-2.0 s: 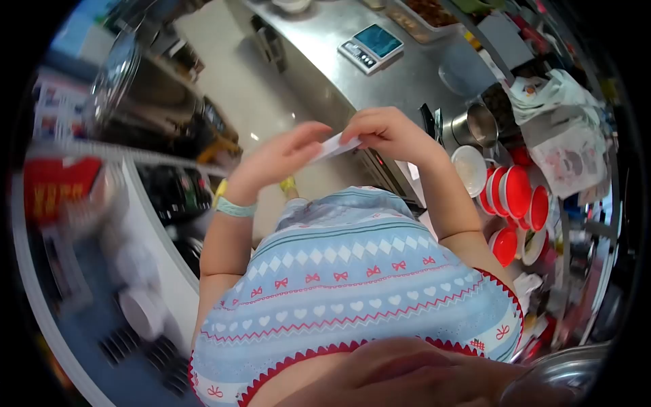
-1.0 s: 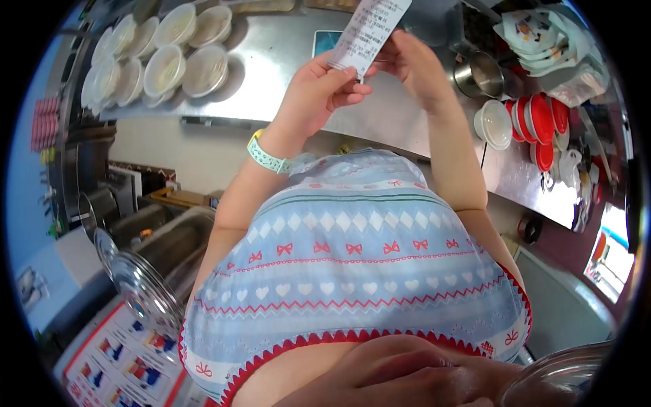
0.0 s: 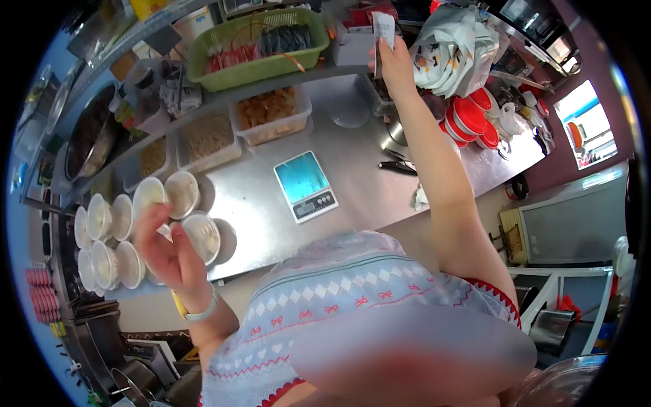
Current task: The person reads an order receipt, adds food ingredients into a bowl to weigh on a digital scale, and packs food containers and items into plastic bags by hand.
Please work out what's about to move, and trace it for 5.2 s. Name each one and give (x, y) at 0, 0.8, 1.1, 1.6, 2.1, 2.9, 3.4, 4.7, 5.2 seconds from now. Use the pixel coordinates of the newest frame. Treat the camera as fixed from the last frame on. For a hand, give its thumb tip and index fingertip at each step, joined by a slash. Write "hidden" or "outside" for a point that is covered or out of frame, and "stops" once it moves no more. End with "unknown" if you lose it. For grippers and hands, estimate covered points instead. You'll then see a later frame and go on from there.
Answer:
printed order receipt: (382, 36) outside stops
blue receipt printer: (561, 241) (561, 241) (561, 241) (561, 241) (561, 241) (526, 68) (517, 63) (504, 63) (504, 63)
small white paper scrap: hidden hidden hidden hidden hidden hidden hidden (507, 52) (498, 123)
left hand: (173, 234)/(155, 222) (206, 242)/(205, 233) (225, 224)/(224, 215) (407, 189)/(411, 180) (468, 176)/(468, 171) (487, 88)/(485, 73) (483, 82)/(484, 68) (507, 89)/(503, 82) (497, 132)/(504, 139)
right hand: (382, 42)/(378, 42) (391, 13)/(395, 7) (383, 183)/(375, 171) (426, 257)/(422, 257) (488, 223)/(482, 224) (509, 68)/(505, 64) (503, 58)/(500, 54) (509, 57)/(503, 52) (516, 121)/(512, 118)

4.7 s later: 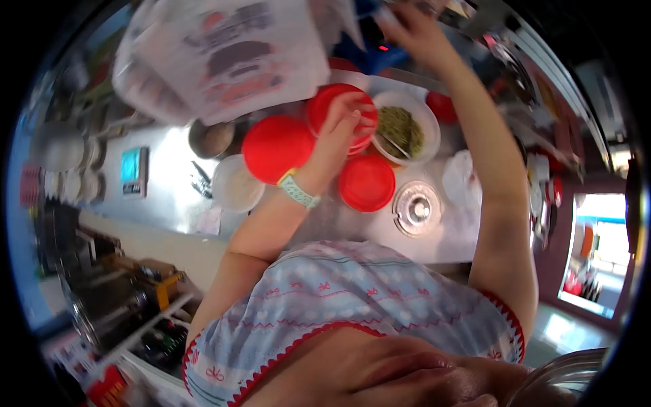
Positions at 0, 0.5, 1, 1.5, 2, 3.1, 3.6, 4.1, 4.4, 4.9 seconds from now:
small white paper scrap: (388, 18) (178, 192) (128, 279) hidden hidden hidden hidden hidden hidden hidden
left hand: (354, 114)/(359, 95) (236, 201)/(242, 220) (124, 273)/(125, 269) (90, 220)/(94, 218) (35, 164)/(33, 160) unknown
right hand: (381, 30)/(379, 20) (306, 197)/(292, 186) (181, 180)/(177, 172) (47, 151)/(46, 147) unknown

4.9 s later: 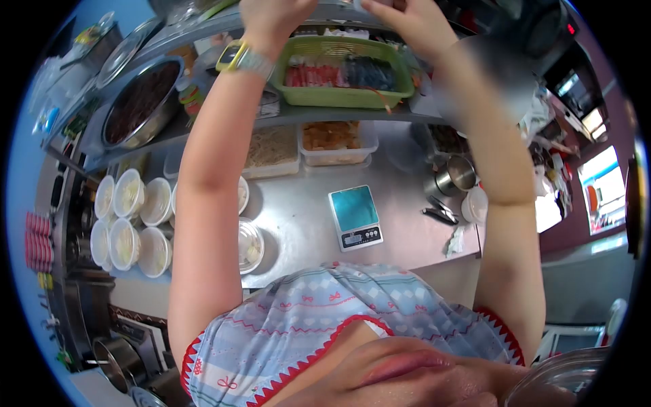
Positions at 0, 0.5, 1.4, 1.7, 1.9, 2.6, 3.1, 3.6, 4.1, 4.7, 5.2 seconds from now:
blue receipt printer: hidden hidden (442, 86) (442, 86) (442, 86) (442, 86) (451, 86) (459, 83) (469, 82) (474, 86) (474, 86)
white receipt paper roll: hidden (485, 208) (500, 196) (514, 163) (510, 118) (465, 77) hidden hidden hidden hidden hidden
small white paper scrap: hidden (465, 224) (490, 205) (507, 174) (494, 131) (483, 91) hidden hidden hidden hidden (473, 189)
left hand: outside (478, 198)/(485, 202) (493, 187)/(499, 202) (509, 155)/(513, 166) (502, 129)/(491, 116) (486, 88)/(480, 81) (481, 70)/(473, 60) (484, 91)/(483, 80) (485, 94)/(480, 79) (478, 91)/(472, 82) (468, 184)/(472, 185)
right hand: (366, 10)/outside (488, 221)/(496, 207) (500, 207)/(510, 191) (516, 171)/(520, 163) (513, 127)/(515, 120) (468, 77)/(462, 74) (485, 82)/(480, 82) (489, 85)/(486, 82) (488, 77)/(487, 68) (492, 85)/(489, 78) (486, 183)/(482, 183)

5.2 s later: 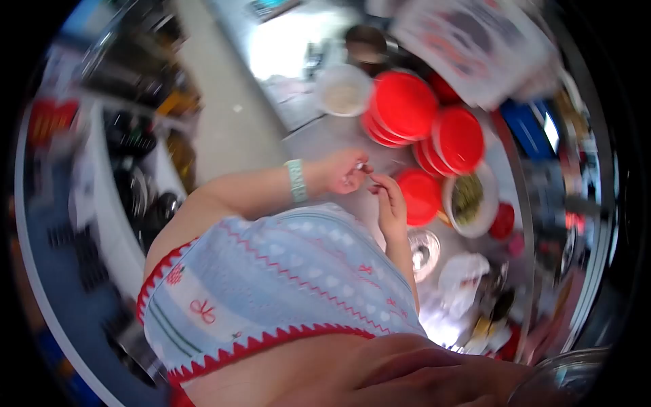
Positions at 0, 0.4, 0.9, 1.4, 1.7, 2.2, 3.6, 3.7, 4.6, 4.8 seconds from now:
small white paper scrap: (363, 168) hidden hidden hidden (309, 305) (301, 329) hidden hidden hidden hidden
left hand: (369, 157)/(369, 163) (231, 126)/(232, 117) (154, 104)/(162, 97) (200, 76)/(217, 77) (227, 105)/(234, 109) (241, 93)/(245, 96) unknown
right hand: (382, 190)/(377, 180) (217, 143)/(216, 118) (153, 109)/(156, 103) (280, 153)/(273, 153) (312, 293)/(313, 292) (299, 337)/(304, 329) (210, 7)/(213, 8) outside/(220, 2) outside outside

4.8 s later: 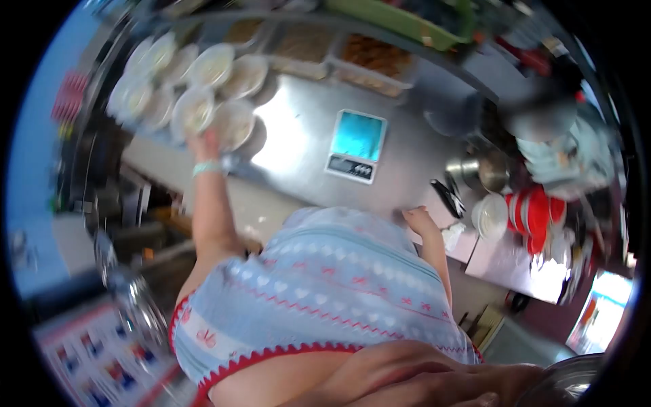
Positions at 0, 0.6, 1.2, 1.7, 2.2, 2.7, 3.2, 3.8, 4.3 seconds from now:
white plastic bowl of vegetables: (193, 113) (317, 128) (411, 191) (409, 191) (409, 191) (362, 127) (377, 133) stops
clear round plastic lid: (192, 111) (317, 128) (411, 190) (425, 149) (430, 148) stops
left hand: (189, 120)/(196, 109) (282, 137)/(284, 138) (392, 176)/(395, 179) (390, 187)/(388, 188) (387, 189)/(386, 191) (348, 149)/(347, 151) (361, 188)/(361, 192) (379, 183)/(380, 190) (359, 160)/(362, 167)
right hand: (405, 214)/(408, 213) (403, 172)/(401, 162) (440, 187)/(443, 181) (443, 170)/(438, 157) (435, 197)/(430, 194) (447, 202)/(440, 198) (447, 231)/(442, 227) (502, 150)/(506, 140) (495, 130)/(501, 124)

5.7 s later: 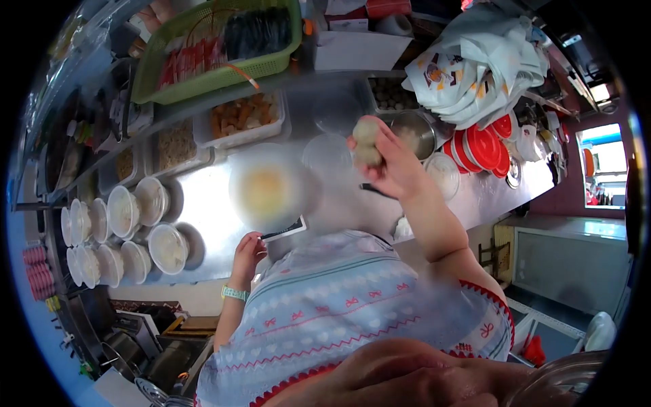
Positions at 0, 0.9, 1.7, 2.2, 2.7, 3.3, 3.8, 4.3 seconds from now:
handful of gray meatballs: (367, 143) (272, 225) (254, 188) stops
gray meatball: hidden hidden hidden hidden hidden hidden (377, 95) (250, 206)
left hand: (255, 236)/(262, 235) (246, 262)/(252, 259) (240, 258)/(244, 255) (245, 256)/(249, 251) (241, 255)/(246, 252) (241, 253)/(245, 250) (241, 257)/(245, 253) (243, 262)/(247, 258)
right hand: (378, 132)/(363, 121) (247, 263)/(237, 238) (247, 199)/(242, 188) (369, 111)/(366, 103) (367, 76)/(372, 61) (377, 79)/(381, 66) (370, 96)/(373, 87) (265, 214)/(257, 202)

